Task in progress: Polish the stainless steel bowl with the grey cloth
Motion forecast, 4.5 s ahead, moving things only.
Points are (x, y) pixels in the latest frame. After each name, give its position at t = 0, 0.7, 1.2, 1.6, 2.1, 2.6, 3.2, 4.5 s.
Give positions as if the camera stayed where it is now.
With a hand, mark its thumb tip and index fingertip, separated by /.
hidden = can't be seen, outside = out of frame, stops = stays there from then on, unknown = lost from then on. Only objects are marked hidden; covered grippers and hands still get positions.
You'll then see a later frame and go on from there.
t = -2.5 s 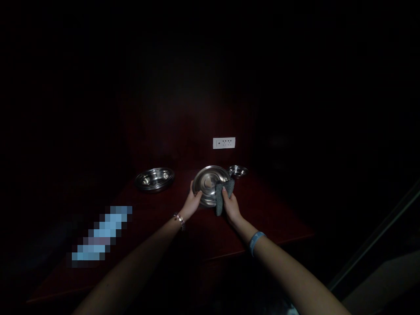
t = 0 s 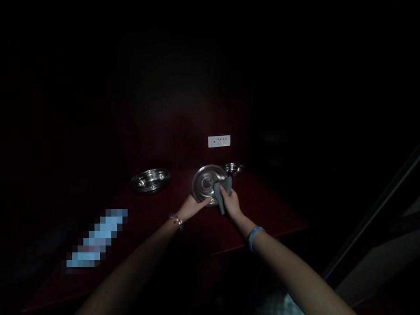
shallow stainless steel bowl: (209, 186) (209, 186) (209, 187) (207, 188) (205, 194) stops
left hand: (210, 197)/(210, 186) (205, 196)/(208, 191) (205, 195)/(206, 189) (200, 195)/(202, 187) (197, 191)/(200, 189) (201, 191)/(202, 189) stops

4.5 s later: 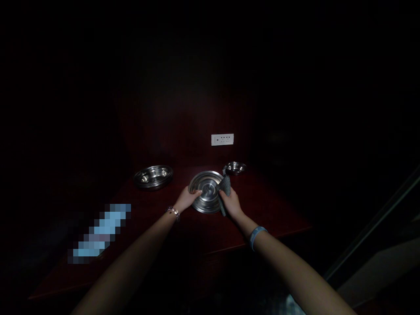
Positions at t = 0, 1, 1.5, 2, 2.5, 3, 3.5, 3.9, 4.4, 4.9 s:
shallow stainless steel bowl: (207, 192) (212, 186) (211, 187) (215, 182) (214, 183) stops
left hand: (203, 191)/(202, 188) (210, 193)/(210, 184) (202, 191)/(202, 178) (209, 193)/(202, 177) (208, 194)/(205, 178) (199, 186)/(202, 176) (205, 186)/(204, 179) (211, 196)/(205, 180) (200, 186)/(201, 178) (197, 180)/(198, 174)

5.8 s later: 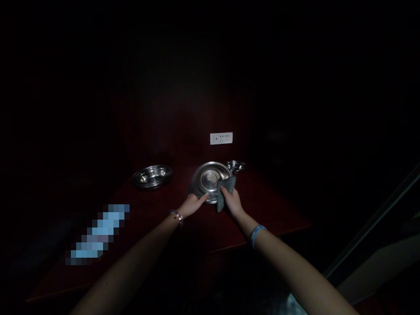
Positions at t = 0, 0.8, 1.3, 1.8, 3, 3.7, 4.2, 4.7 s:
left hand: (209, 194)/(211, 189) (200, 187)/(201, 179) (199, 180)/(199, 176) (210, 193)/(209, 185) (204, 191)/(206, 187) (209, 191)/(207, 181) (213, 199)/(214, 193) (204, 190)/(203, 179)

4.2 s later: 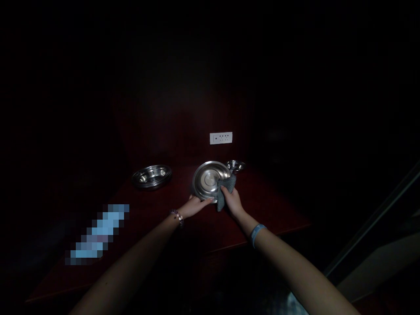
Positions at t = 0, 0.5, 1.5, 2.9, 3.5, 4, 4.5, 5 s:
left hand: (213, 199)/(214, 193) (204, 190)/(203, 179) (213, 196)/(213, 186) (211, 192)/(212, 184) (198, 183)/(200, 183) (208, 193)/(212, 190) unknown

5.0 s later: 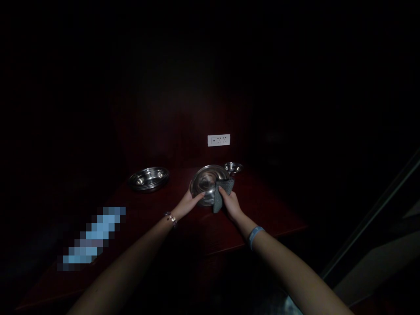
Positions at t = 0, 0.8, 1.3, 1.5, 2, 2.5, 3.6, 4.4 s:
left hand: (205, 191)/(202, 179) (209, 195)/(213, 191) (199, 186)/(203, 184) (193, 181)/(196, 178) (207, 195)/(208, 189) (204, 194)/(207, 188) (199, 188)/(198, 178) (207, 194)/(204, 182)

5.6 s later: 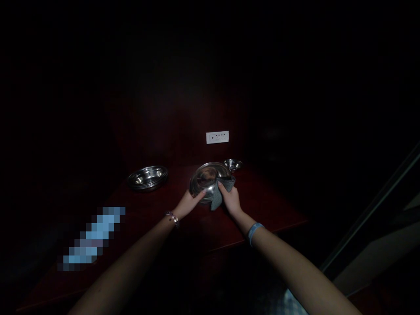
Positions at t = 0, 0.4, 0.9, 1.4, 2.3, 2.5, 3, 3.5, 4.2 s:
left hand: (206, 190)/(206, 180) (209, 197)/(212, 190) (197, 181)/(196, 174) (209, 193)/(210, 184) (197, 181)/(196, 175) (195, 181)/(194, 174) (197, 182)/(195, 184) (198, 183)/(196, 189) (206, 193)/(203, 183)

